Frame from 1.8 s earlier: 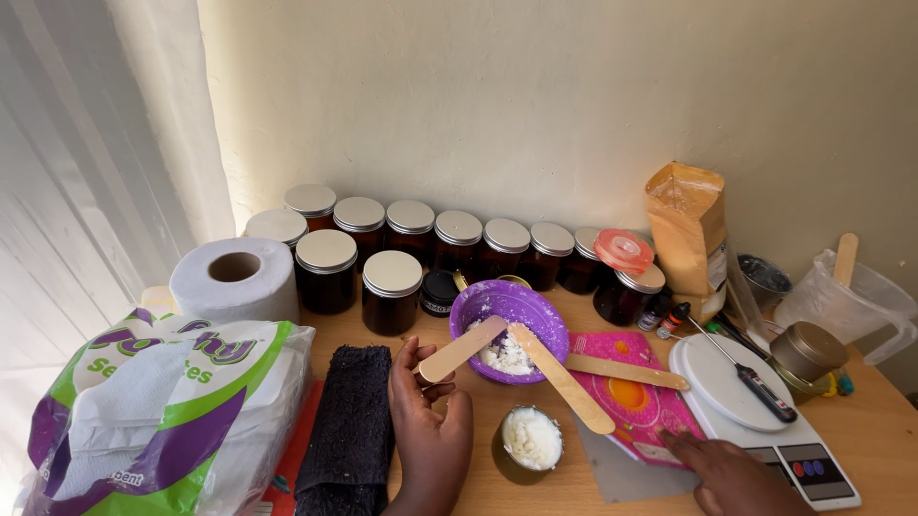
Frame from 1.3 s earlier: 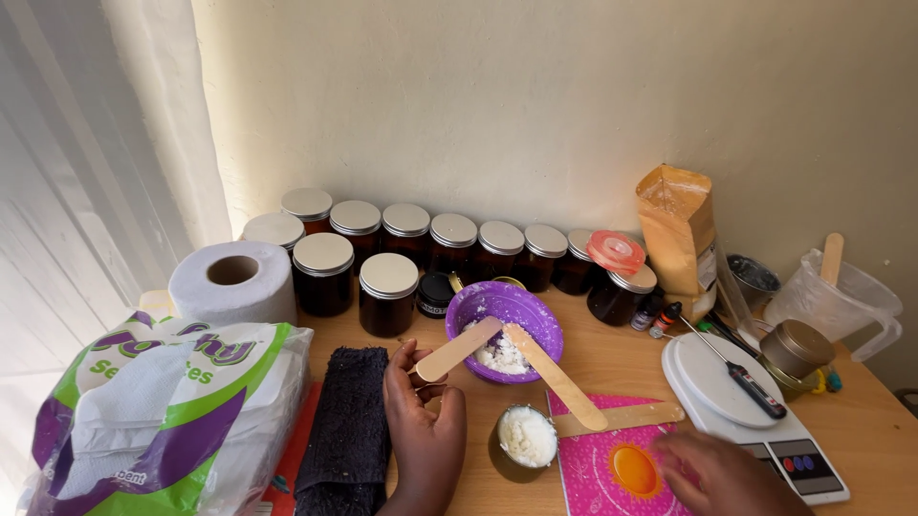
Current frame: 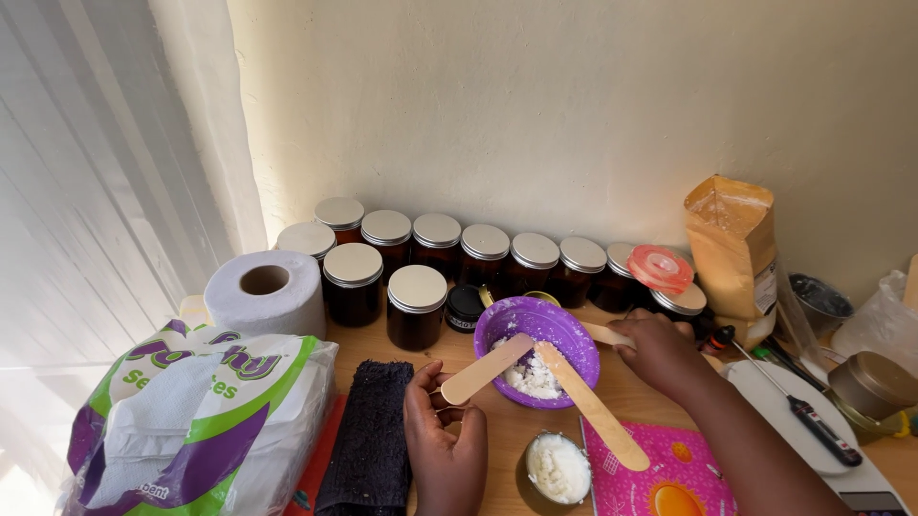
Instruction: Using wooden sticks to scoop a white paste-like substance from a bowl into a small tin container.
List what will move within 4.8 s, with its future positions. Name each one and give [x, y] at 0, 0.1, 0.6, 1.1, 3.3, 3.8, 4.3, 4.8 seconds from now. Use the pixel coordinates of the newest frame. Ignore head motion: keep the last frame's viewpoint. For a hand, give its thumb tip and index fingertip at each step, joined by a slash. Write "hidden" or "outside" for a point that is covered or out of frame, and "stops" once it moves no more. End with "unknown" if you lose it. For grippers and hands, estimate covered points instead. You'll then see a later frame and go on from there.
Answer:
pink exercise book: [663, 476] [663, 476] [663, 476] outside outside outside outside outside
wooden stick: [614, 337] [607, 337] [653, 368] stops
pack of serviettes: [194, 427] [194, 427] [194, 427] [194, 427] [211, 434] [66, 345] [176, 422] [211, 447]
left hand: [467, 410]/[441, 363] [467, 411]/[443, 364] [455, 389]/[450, 380] [433, 395]/[459, 394] outside/[154, 433] outside [51, 460]/[36, 454] outside/[140, 510]
right hand: [619, 346]/[606, 328] [609, 347]/[601, 328] [669, 458]/[662, 461] outside/[692, 515] [456, 494]/[466, 486] [386, 499]/[381, 442] [272, 502]/[269, 449] [322, 508]/[310, 468]

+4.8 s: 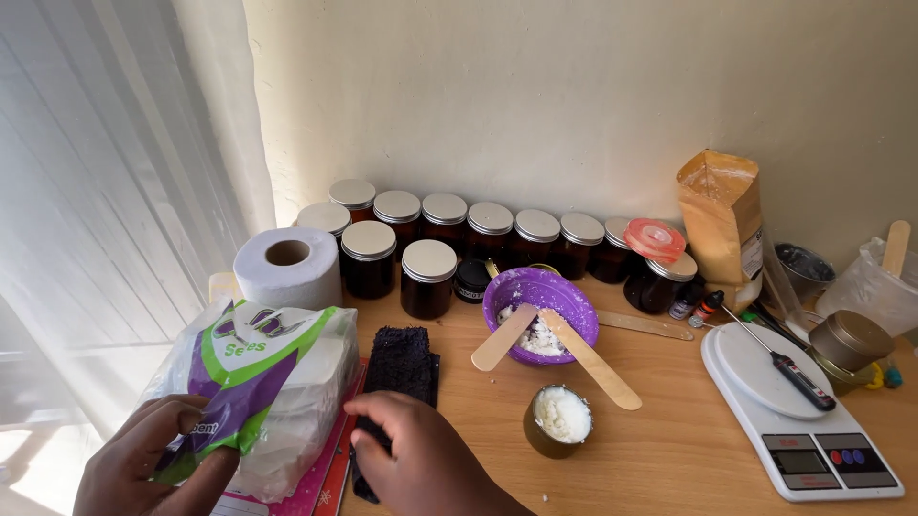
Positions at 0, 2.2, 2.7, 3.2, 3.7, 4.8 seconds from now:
dark folded cloth: [399, 384] [399, 384] [399, 384] [403, 390] [401, 390] [434, 417]
small tin of white paste: [558, 420] [558, 420] [558, 420] [558, 420] [585, 403] [586, 400]
left hand: [226, 453]/[204, 441] [376, 477]/[397, 464] [439, 477]/[433, 413] [418, 467]/[424, 422] [416, 468]/[425, 413] [457, 493]/[450, 490]
right hand: [358, 439]/[344, 410] [559, 473]/[551, 464] [547, 487]/[535, 477] [553, 463]/[586, 458] [565, 431]/[598, 382] [425, 414]/[448, 403]

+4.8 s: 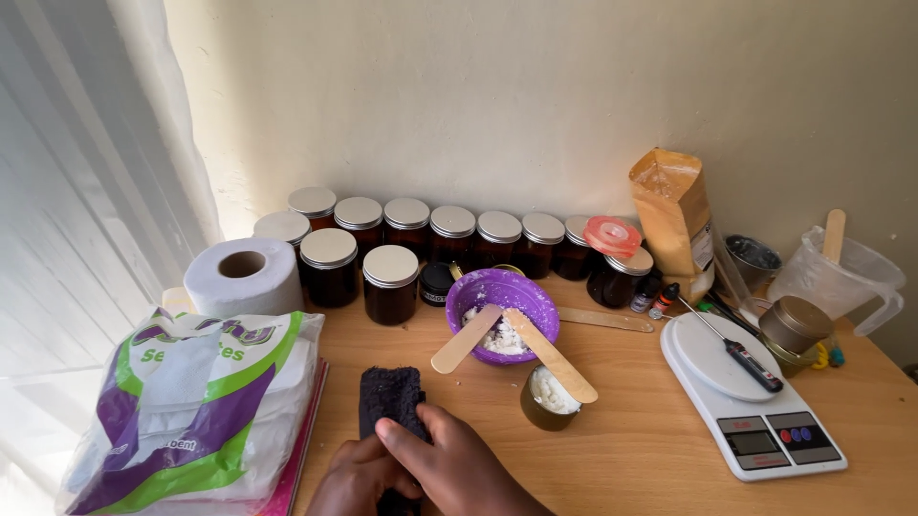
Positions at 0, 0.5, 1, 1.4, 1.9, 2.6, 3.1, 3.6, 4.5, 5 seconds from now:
dark folded cloth: [392, 423] [473, 457] [509, 453] [452, 411] [408, 389] [361, 391] [361, 398] [357, 414] stops
left hand: [422, 498]/[415, 495] [400, 510]/[425, 496] [435, 465]/[423, 454] [432, 481]/[417, 446] [402, 456]/[386, 410] [391, 437]/[390, 393] [388, 478]/[374, 439] [437, 477]/[436, 428] [483, 365]/[479, 380] [482, 356]/[487, 395]
right hand: [383, 420]/[412, 408] [474, 493]/[478, 426] [496, 493]/[515, 435] [438, 407]/[456, 398] [397, 397]/[419, 351] [398, 440]/[393, 390] [442, 450]/[456, 456] [473, 427]/[470, 432] [526, 394]/[528, 435] [492, 421]/[504, 456]

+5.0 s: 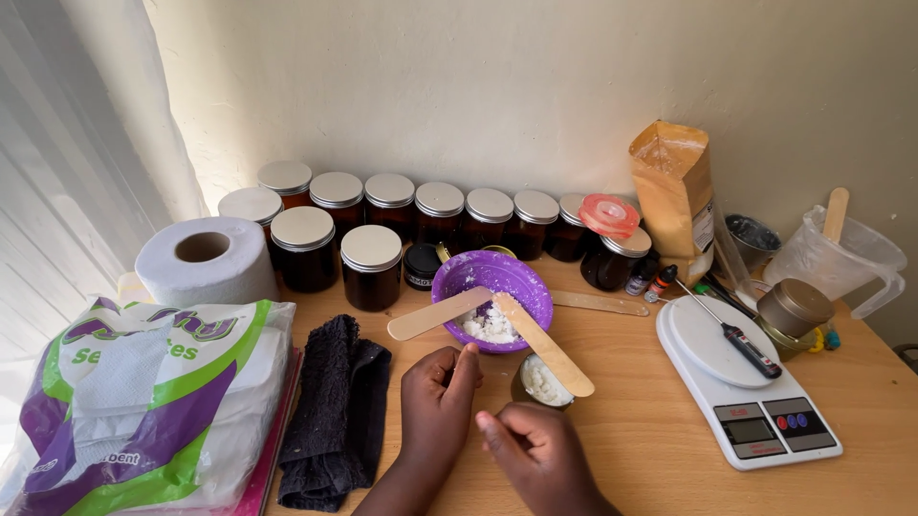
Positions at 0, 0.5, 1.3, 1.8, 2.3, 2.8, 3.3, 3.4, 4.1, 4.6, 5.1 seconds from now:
small tin of white paste: [542, 383] [542, 383] [514, 397] [514, 398] [522, 401] [527, 408] [532, 418] stops
wooden stick with paste on tip: [544, 344] [544, 344] [539, 346] [604, 318] [638, 372] [661, 380] [649, 396] [638, 400] [611, 386] [644, 417] [625, 403]
left hand: [471, 348]/[476, 390] [464, 341]/[448, 388] [531, 430]/[522, 354] [542, 443]/[495, 363] [536, 433]/[521, 371] [551, 461]/[514, 374] [546, 462]/[532, 385] [545, 466]/[535, 393] [541, 469]/[535, 387] [550, 477]/[531, 378] [547, 471]/[537, 392]
right hand: [482, 420]/[495, 457] [681, 381]/[646, 380] [538, 376]/[546, 337] [641, 342]/[619, 321] [706, 355]/[682, 373] [702, 360]/[686, 349] [668, 384]/[676, 368] [655, 387]/[662, 374] [645, 356]/[638, 354] [661, 406]/[666, 390] [639, 394]/[647, 381]

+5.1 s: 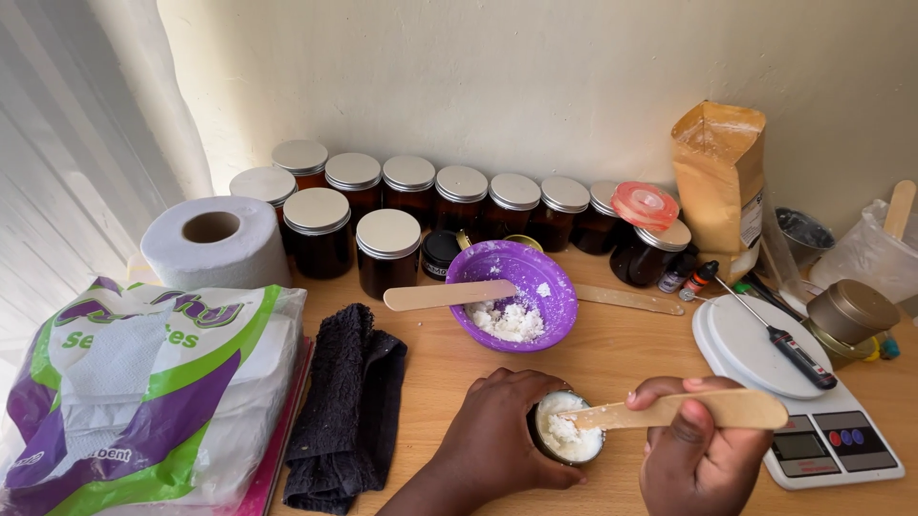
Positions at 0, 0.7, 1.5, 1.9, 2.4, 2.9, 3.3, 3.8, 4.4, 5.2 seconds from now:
wooden stick with paste on tip: [674, 413] [714, 420] [665, 380] [655, 387] [667, 390] [683, 395] [656, 390] [716, 401] [665, 389] [727, 401]
left hand: [581, 485]/[568, 395] [565, 475]/[571, 369] [582, 488]/[564, 395] [579, 488]/[562, 394] [575, 487]/[558, 370] [574, 472]/[566, 393] [576, 478]/[563, 404] [578, 480]/[563, 392] [580, 483]/[555, 396] [579, 485]/[556, 381]
right hand: [695, 405]/[702, 390] [743, 411]/[748, 394] [698, 354]/[692, 351] [691, 358]/[688, 360] [702, 374]/[704, 367] [682, 379]/[702, 354] [675, 368]/[678, 359] [711, 379]/[736, 365] [676, 375]/[686, 358] [729, 386]/[748, 364]

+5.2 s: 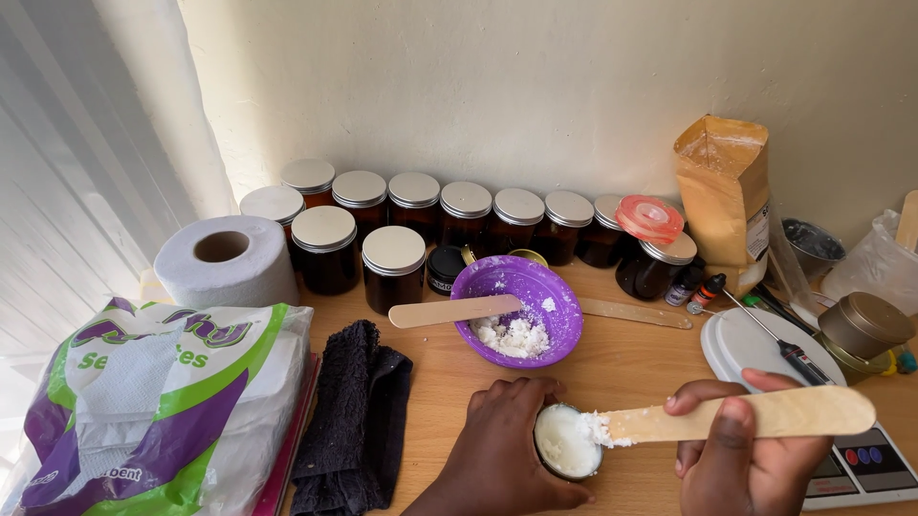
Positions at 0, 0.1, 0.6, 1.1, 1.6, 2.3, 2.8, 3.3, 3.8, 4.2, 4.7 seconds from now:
small tin of white paste: [568, 441] [567, 440] [565, 441] [571, 447] [576, 451] [574, 447] [577, 445] [577, 445] [580, 457] stops
wooden stick with paste on tip: [734, 419] [721, 426] [672, 397] [669, 412] [743, 407] [724, 415] [719, 395] [727, 403] [674, 394] [693, 358] [616, 337]
left hand: [586, 504]/[562, 396] [581, 494]/[566, 409] [584, 505]/[569, 414] [584, 501]/[570, 395] outside/[572, 376] [580, 503]/[581, 412] [583, 501]/[580, 415] [587, 510]/[579, 416] outside/[583, 425] [602, 467]/[558, 397] [431, 324]/[449, 333]
right hand: [736, 404]/[756, 381] [715, 414]/[738, 392] [682, 379]/[685, 372] [691, 391]/[696, 390] [754, 390]/[766, 373] [724, 405]/[740, 391] [741, 376]/[743, 369] [737, 385]/[744, 374] [701, 366]/[696, 362] [721, 347]/[728, 351] [638, 344]/[617, 332]

